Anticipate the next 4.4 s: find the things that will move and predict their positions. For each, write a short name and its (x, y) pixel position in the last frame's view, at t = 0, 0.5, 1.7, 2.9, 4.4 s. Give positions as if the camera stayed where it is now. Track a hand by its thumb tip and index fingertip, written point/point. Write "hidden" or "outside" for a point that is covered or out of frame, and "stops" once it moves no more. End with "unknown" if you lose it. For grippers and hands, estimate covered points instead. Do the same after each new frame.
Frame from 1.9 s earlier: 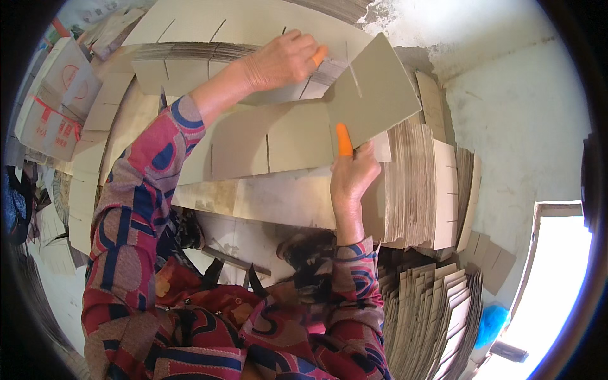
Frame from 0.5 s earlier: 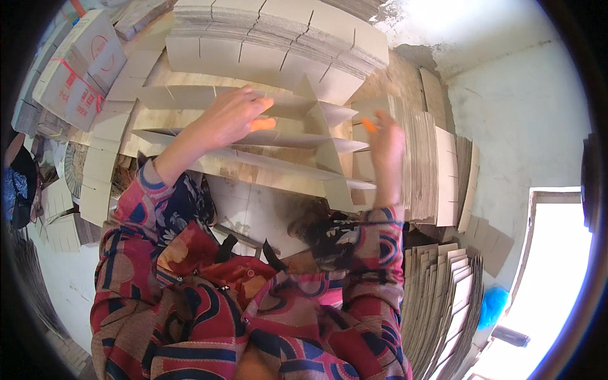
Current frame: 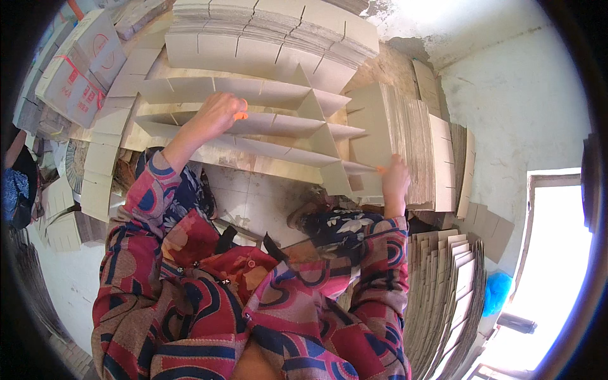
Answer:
long slotted cardboard strip: (252, 147) (248, 152) (249, 151) (250, 152) (237, 149)
short slotted cardboard strip: (372, 138) (395, 108) (291, 110) (278, 125) (278, 125)
short slotted cardboard strip: hidden hidden (359, 135) (359, 135) (339, 92)
left hand: (241, 116)/(241, 108) (227, 152)/(222, 140) (236, 149)/(225, 147) (233, 153)/(230, 135) (212, 146)/(210, 137)
right hand: (386, 167)/(394, 158) (399, 152)/(419, 136) (321, 143)/(321, 110) (390, 149)/(401, 146) (371, 124)/(382, 111)

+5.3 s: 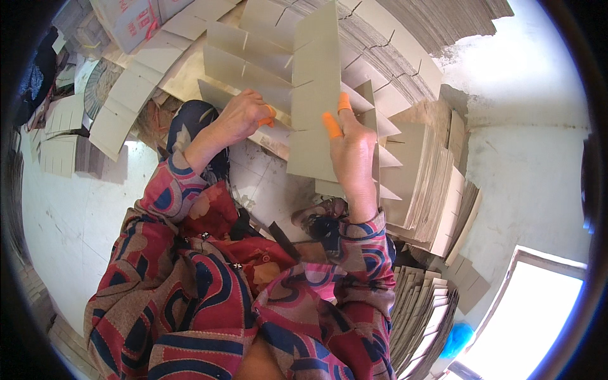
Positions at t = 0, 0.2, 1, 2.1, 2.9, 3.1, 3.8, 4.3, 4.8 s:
long slotted cardboard strip: (275, 133) (275, 131) (276, 123) (274, 130) (274, 130) (274, 130) (274, 130) (274, 130) (247, 120)
long slotted cardboard strip: (266, 51) (266, 51) (266, 51) (281, 54) (294, 64) (220, 31) stops
short slotted cardboard strip: (315, 93) (311, 90) (299, 91) (298, 91) (290, 109) stops
short slotted cardboard strip: (404, 171) (404, 171) (404, 171) (404, 171) (404, 171) (404, 171) (420, 167) (350, 89) (266, 65)
left hand: (269, 121)/(269, 119) (270, 121)/(270, 117) (277, 109)/(278, 104) (267, 45)/(270, 43) (263, 52)/(292, 43) (274, 51)/(297, 30) (229, 85)/(232, 62) (234, 103)/(233, 80) (236, 105)/(237, 94)
right hand: (328, 119)/(343, 95) (321, 113)/(328, 97) (311, 125)/(312, 113) (307, 128)/(307, 122) (399, 144)/(404, 135) (416, 180)/(428, 181) (430, 180)/(432, 182) (390, 109)/(402, 97) (286, 71)/(304, 46)

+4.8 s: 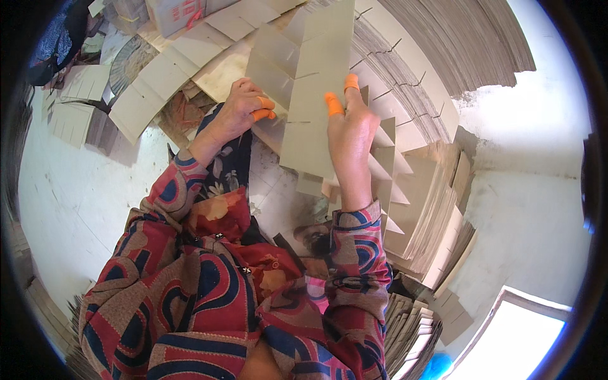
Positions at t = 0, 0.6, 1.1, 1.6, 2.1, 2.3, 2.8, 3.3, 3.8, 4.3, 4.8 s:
long slotted cardboard strip: (271, 131) (266, 129) (265, 131) (296, 144) (314, 142) (339, 131) (218, 19) (176, 50) (192, 40) stops
short slotted cardboard strip: (318, 90) (302, 88) (291, 96) (280, 105) hidden hidden hidden hidden hidden hidden hidden
short slotted cardboard strip: (416, 199) (416, 199) (416, 199) (416, 199) (416, 199) (416, 199) (416, 199) (417, 198) (473, 187) (503, 189) (491, 187)
long slotted cardboard strip: hidden hidden hidden hidden (392, 40) (392, 40) (392, 40) (392, 40) (392, 40) (391, 42) (396, 58)
left hand: (269, 117)/(272, 106) (271, 117)/(273, 108) (274, 114)/(279, 105) (267, 112)/(279, 93) (294, 114)/(323, 102) (311, 95)/(322, 89) (215, 9)/outside (206, 55)/(197, 51) (363, 54)/(361, 40) (409, 83)/(413, 77) (416, 98)/(434, 102)
right hand: (329, 97)/(349, 77) (319, 97)/(326, 88) (296, 92)/(299, 85) (304, 93)/(313, 84) (329, 150)/(336, 140) (350, 178)/(364, 163) (403, 220)/(425, 216) (411, 221)/(420, 225) (442, 201)/(443, 202) (453, 199)/(457, 198) (442, 186)/(443, 186)

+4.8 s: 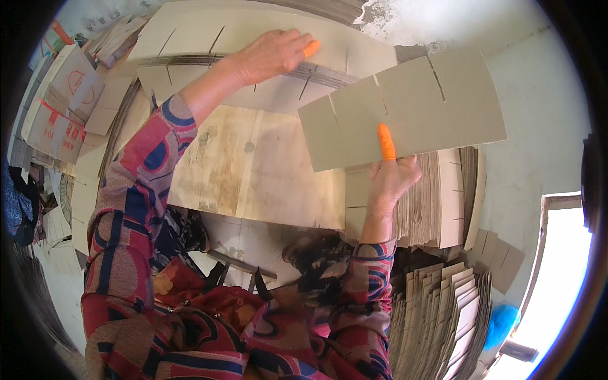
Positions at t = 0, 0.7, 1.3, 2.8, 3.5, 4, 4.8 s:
short slotted cardboard strip: (404, 109) (405, 110) (393, 104) (384, 101) (376, 98) (371, 97) (369, 97)
long slotted cardboard strip: (252, 33) (239, 80) (235, 135) (248, 149) hidden hidden hidden
long slotted cardboard strip: hidden (256, 27) (256, 27) (248, 46) (246, 126) (261, 139) (260, 139)
left hand: (288, 58)/(312, 45) (276, 100)/(296, 80) (301, 178)/(311, 141) (294, 57)/(316, 45) (297, 156)/(310, 138) (297, 53)/(302, 46) (295, 24)/(302, 23)
right hand: (385, 137)/(387, 135) (378, 138)/(382, 136) (365, 136)/(372, 129) (348, 143)/(355, 127) (359, 141)/(362, 145) (351, 136)/(360, 148) (349, 140)/(356, 146)

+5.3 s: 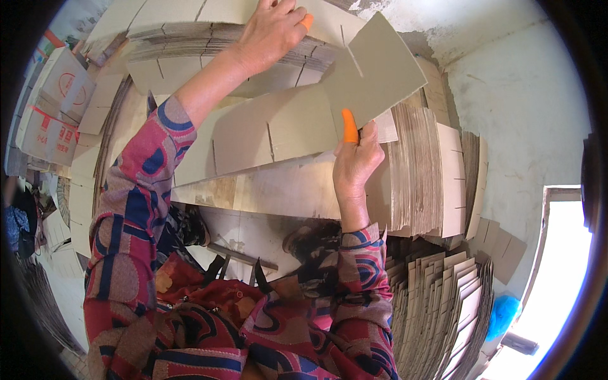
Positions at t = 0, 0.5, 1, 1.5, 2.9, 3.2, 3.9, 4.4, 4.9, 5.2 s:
short slotted cardboard strip: (368, 83) (362, 80) (322, 110) (295, 139) (300, 164) stops
long slotted cardboard strip: hidden hidden (229, 196) (225, 181) (230, 177) (227, 183) (223, 181) stops
long slotted cardboard strip: (252, 133) (246, 144) (217, 166) (204, 157) stops
long slotted cardboard strip: (228, 11) (217, 34) (186, 105) (193, 123) (169, 145) stops
short slotted cardboard strip: hidden hidden hidden (363, 134) (371, 153) (395, 146) (272, 139) (264, 139) (264, 140) (259, 145)
left hand: (292, 31)/(308, 17) (287, 55)/(302, 38) (253, 92)/(265, 84) (234, 98)/(242, 86) (194, 175)/(196, 158) (194, 187)/(196, 169) (209, 182)/(206, 176) stops
right hand: (345, 125)/(354, 132) (344, 124)/(353, 129) (338, 130)/(340, 126) (296, 120)/(300, 110) (385, 182)/(399, 177) (407, 176)/(416, 175) (308, 178)/(314, 143) (299, 166)/(297, 132) (305, 165)/(300, 133) (288, 161)/(281, 136)

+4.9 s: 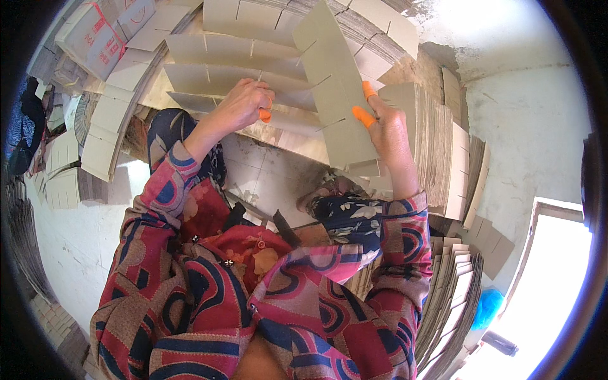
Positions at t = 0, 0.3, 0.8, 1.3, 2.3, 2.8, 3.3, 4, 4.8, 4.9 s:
long slotted cardboard strip: (277, 115) (276, 116) (276, 121) (281, 123) (258, 119) (254, 115) (252, 108) (267, 117) stops
short slotted cardboard strip: (334, 87) (328, 91) (311, 101) stops
short slotted cardboard strip: (403, 109) (403, 109) (403, 109) (396, 132) (294, 70) (273, 71) (266, 76) (267, 96) stops
short slotted cardboard strip: hidden hidden hidden hidden (397, 133) (397, 133) (397, 133) (397, 133) (421, 121) (439, 97)
left hand: (266, 118)/(261, 113) (266, 117)/(261, 112) (261, 113)/(260, 109) (249, 118)/(252, 97) (240, 114)/(239, 106) (243, 112)/(241, 103) (244, 110)/(242, 103) (229, 112)/(230, 87) (213, 109)/(204, 84) (208, 107)/(201, 87)
right hand: (363, 115)/(366, 89) (350, 109)/(350, 87) (327, 137)/(328, 116) (408, 152)/(419, 148) (321, 93)/(338, 58) (292, 87)/(300, 54) (287, 88)/(285, 80) (419, 135)/(427, 131) (433, 141)/(440, 141) (441, 126)/(452, 123)

